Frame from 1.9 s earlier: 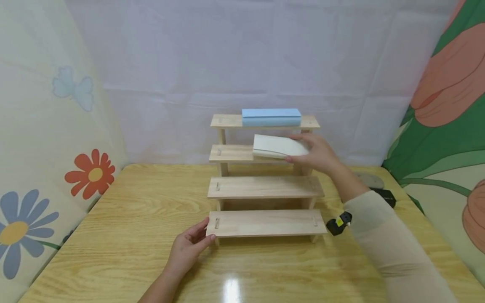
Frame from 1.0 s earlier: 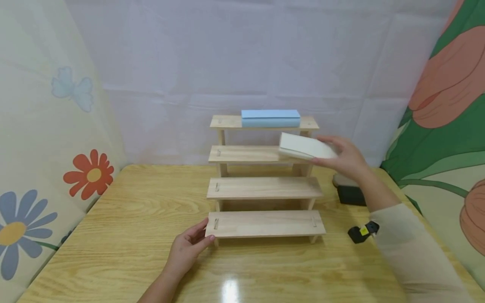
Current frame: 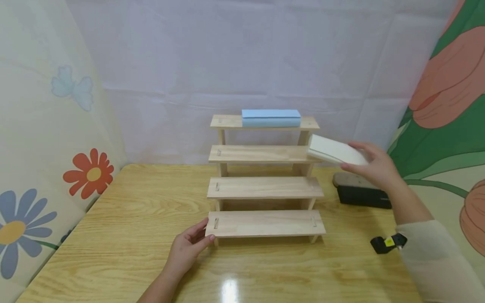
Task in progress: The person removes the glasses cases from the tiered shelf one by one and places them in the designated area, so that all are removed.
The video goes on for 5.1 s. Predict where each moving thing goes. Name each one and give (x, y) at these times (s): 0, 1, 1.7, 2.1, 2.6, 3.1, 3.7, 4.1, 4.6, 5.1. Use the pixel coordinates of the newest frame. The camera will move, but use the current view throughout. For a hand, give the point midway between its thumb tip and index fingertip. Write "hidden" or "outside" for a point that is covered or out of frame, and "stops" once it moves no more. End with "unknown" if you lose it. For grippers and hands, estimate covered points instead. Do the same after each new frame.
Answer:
white glasses case: (337, 152) (363, 170) (368, 186) (370, 195) (369, 204) (369, 209) (369, 214) (368, 217) stops
right hand: (327, 153) (352, 170) (357, 188) (359, 196) (358, 204) (357, 210) (357, 214) (355, 218) stops

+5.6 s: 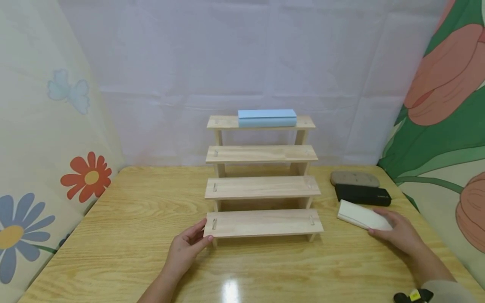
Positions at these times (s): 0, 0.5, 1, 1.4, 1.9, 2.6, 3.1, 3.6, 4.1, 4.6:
white glasses case: (365, 217) (369, 217) (370, 214) (369, 211) (369, 209) stops
right hand: (353, 218) (363, 215) (369, 211) (369, 209) (369, 207) (367, 202) (362, 189) (353, 173) (339, 152) (323, 134)

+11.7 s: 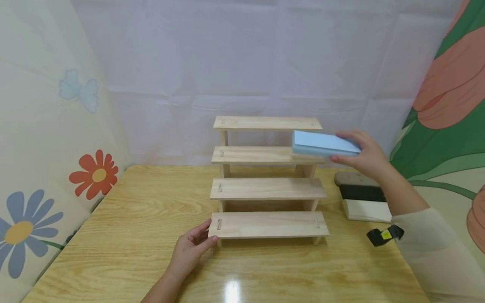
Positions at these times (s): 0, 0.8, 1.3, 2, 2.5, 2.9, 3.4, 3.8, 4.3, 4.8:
light blue glasses case: (326, 146) (345, 161) (357, 173) (370, 188) (378, 200) (381, 212) (381, 222) (382, 227) (381, 234) (381, 235)
right hand: (317, 145) (336, 161) (348, 173) (360, 188) (367, 200) (369, 211) (370, 223) (371, 227) (370, 232) (369, 233)

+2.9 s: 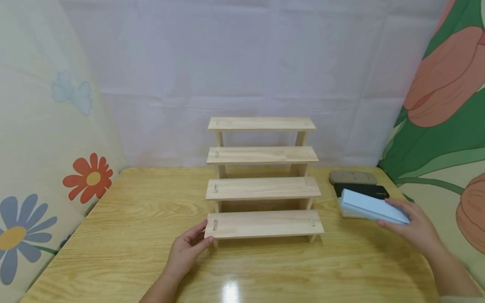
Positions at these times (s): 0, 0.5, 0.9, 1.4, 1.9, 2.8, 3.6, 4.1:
light blue glasses case: (374, 209) (375, 219) (375, 224) (375, 231) (375, 232) (374, 232) (377, 228) hidden
right hand: (363, 209) (364, 221) (365, 224) (364, 229) (363, 230) (363, 231) (370, 223) unknown

